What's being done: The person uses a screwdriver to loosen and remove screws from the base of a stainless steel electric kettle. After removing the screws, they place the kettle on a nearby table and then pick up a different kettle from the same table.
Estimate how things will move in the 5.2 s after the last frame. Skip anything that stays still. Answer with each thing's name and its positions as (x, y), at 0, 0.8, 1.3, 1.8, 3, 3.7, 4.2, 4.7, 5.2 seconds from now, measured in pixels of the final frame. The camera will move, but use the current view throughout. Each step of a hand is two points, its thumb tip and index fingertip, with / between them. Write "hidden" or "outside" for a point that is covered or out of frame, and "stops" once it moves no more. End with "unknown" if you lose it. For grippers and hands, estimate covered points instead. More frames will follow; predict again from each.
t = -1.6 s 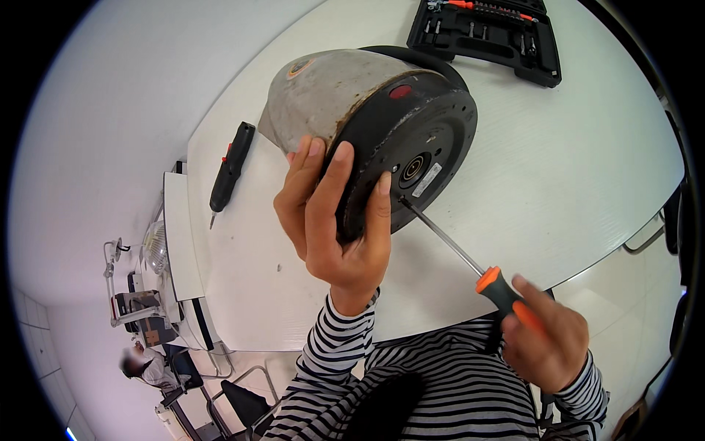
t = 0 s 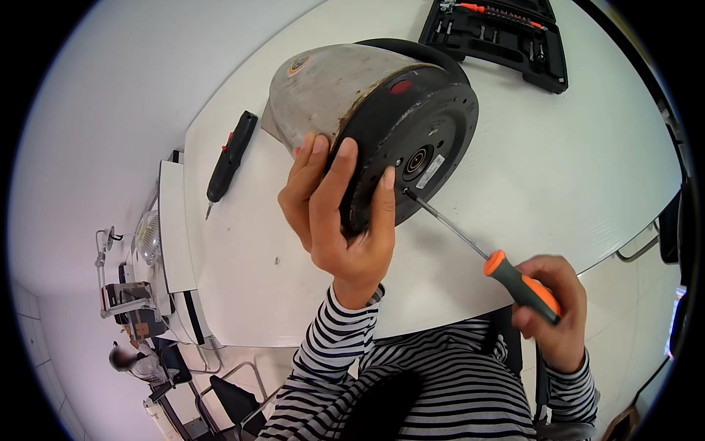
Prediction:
steel electric kettle with black base: (372, 123) (372, 124) (372, 125) (373, 124) (371, 124) (360, 121) stops
orange and gray screwdriver: (492, 261) (493, 275) (492, 273) (494, 265) (486, 272) (489, 258) (477, 264) (485, 251) (477, 257)
right hand: (523, 298)/(528, 268) (512, 306)/(514, 309) (511, 303)/(511, 304) (511, 305)/(526, 286) (507, 308)/(512, 298) (535, 284)/(520, 283) (505, 298)/(494, 293) (532, 273)/(520, 264) (498, 304)/(502, 287)

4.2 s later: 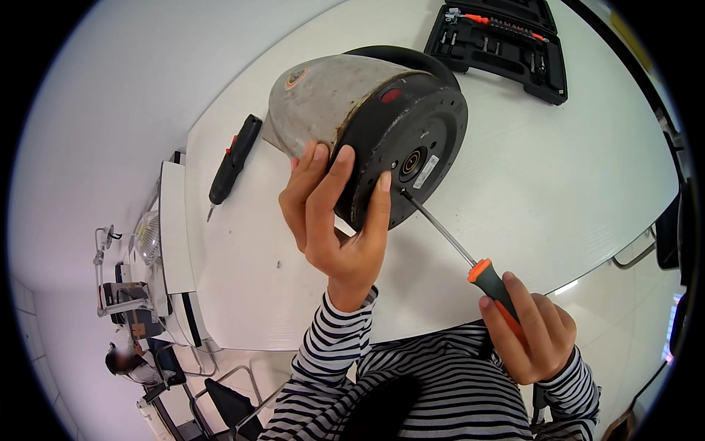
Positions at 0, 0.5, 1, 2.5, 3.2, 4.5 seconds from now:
orange and gray screwdriver: (478, 269) (486, 256) (478, 262) (480, 258) (494, 238) (482, 255)
right hand: (505, 301)/(494, 297) (530, 278)/(519, 269) (498, 308)/(502, 290) (509, 300)/(512, 294) (526, 273)/(555, 244) (511, 291)/(517, 277)

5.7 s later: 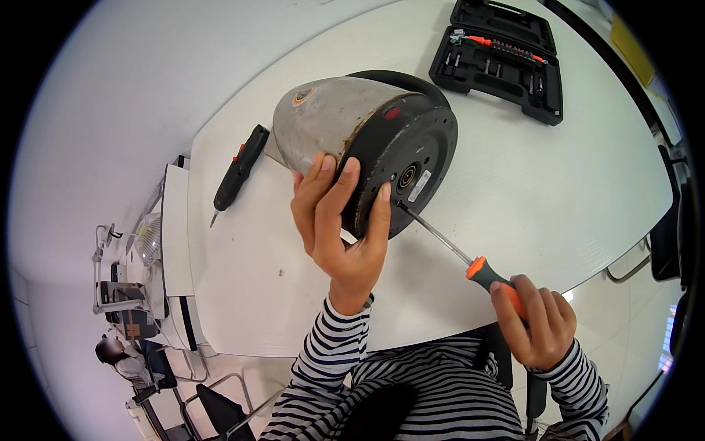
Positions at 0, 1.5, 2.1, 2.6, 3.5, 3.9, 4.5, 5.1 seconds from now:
orange and gray screwdriver: (475, 267) (471, 273) (464, 282) (459, 286) (448, 292) (441, 291) (467, 287) (469, 277)
right hand: (511, 294)/(505, 279) (506, 303)/(492, 268) (496, 313)/(479, 279) (491, 319)/(474, 284) (480, 327)/(462, 291) (475, 329)/(453, 298) (495, 325)/(484, 287) (486, 324)/(489, 280)

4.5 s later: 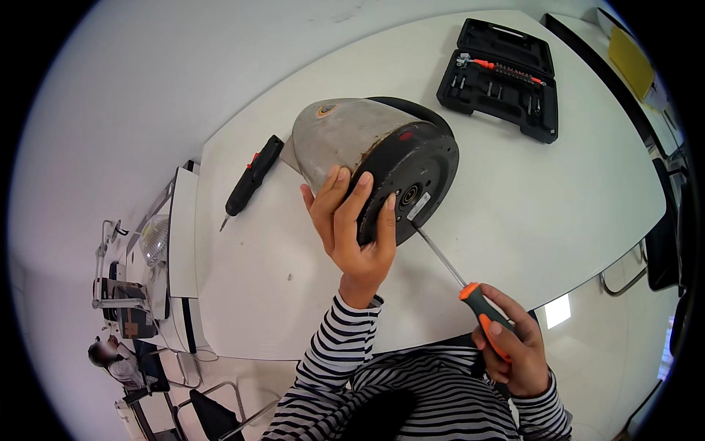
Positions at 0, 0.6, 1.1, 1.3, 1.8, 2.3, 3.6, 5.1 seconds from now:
orange and gray screwdriver: (468, 290) (471, 278) (469, 274) (469, 273) (480, 265) (483, 258) (483, 251) (489, 249)
right hand: (495, 323)/(484, 291) (486, 323)/(489, 279) (486, 320)/(487, 276) (491, 316)/(486, 279) (511, 295)/(494, 270) (506, 295)/(504, 250) (522, 280)/(511, 250) (525, 295)/(535, 251)

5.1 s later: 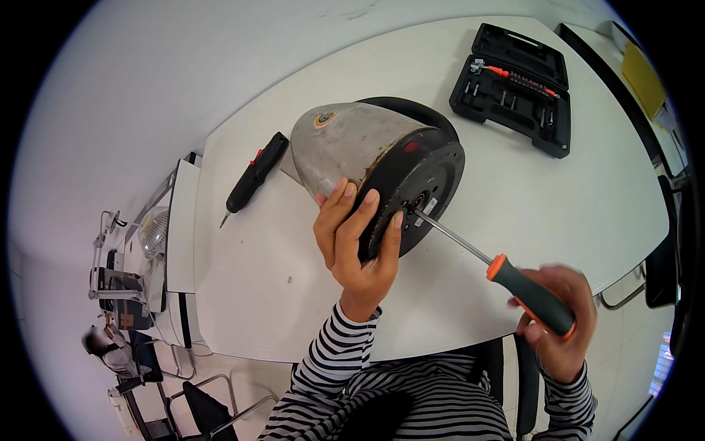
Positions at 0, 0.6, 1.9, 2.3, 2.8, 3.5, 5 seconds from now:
steel electric kettle with black base: (378, 172) (375, 173) (361, 152) (352, 165) (359, 162) (364, 161) (366, 161)
orange and gray screwdriver: (496, 267) (495, 259) (516, 240) (513, 236) (503, 249) (497, 253) (495, 256)
left hand: (396, 214)/(373, 191) (396, 213)/(371, 190) (425, 200)/(404, 175) (419, 210)/(398, 185) (403, 207)/(382, 188) (398, 208)/(378, 188) (396, 209)/(375, 189)
right hand: (528, 315)/(541, 271) (547, 267)/(534, 271) (534, 273)/(547, 252) (546, 261)/(542, 233) (531, 288)/(535, 275) (523, 288)/(527, 272) (522, 291)/(526, 273)

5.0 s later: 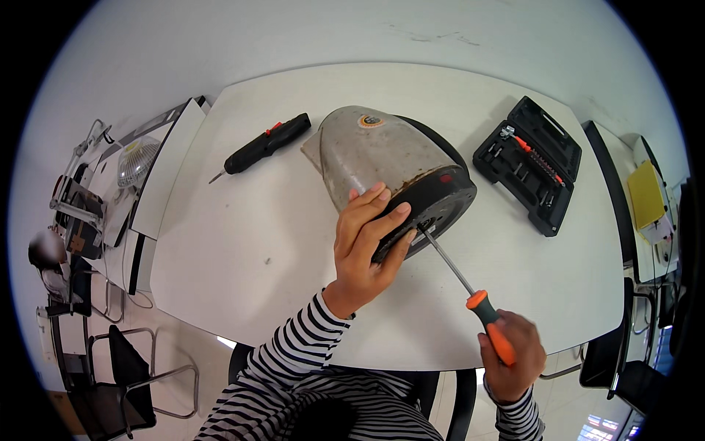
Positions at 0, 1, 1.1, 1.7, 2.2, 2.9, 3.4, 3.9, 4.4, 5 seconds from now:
steel electric kettle with black base: (393, 178) (399, 185) (399, 185) (399, 185) (399, 185) (399, 185) (399, 185) (409, 191) (415, 201) (410, 199)
orange and gray screwdriver: (476, 298) (461, 336) (450, 342) (375, 375) (365, 370) (363, 384) (390, 367) (442, 326) (443, 313) (444, 303)
small silver screw: (268, 260) hidden hidden (281, 300) (272, 312) (306, 326) (352, 294) (423, 238) (431, 228) (433, 222)
left hand: (408, 230)/(401, 208) (269, 259)/(269, 246) (269, 261)/(270, 248) (277, 302)/(279, 292) (268, 313)/(270, 308) (275, 325)/(285, 323) (277, 325)/(274, 270) (362, 220)/(358, 170) (375, 213)/(379, 173) (378, 215)/(379, 169)
right hand: (490, 332)/(499, 319) (466, 364)/(469, 344) (457, 369)/(461, 347) (371, 401)/(385, 375) (356, 395)/(375, 371) (356, 407)/(373, 380) (388, 392)/(404, 368) (440, 355)/(458, 335) (437, 344)/(458, 325) (439, 334)/(459, 315)

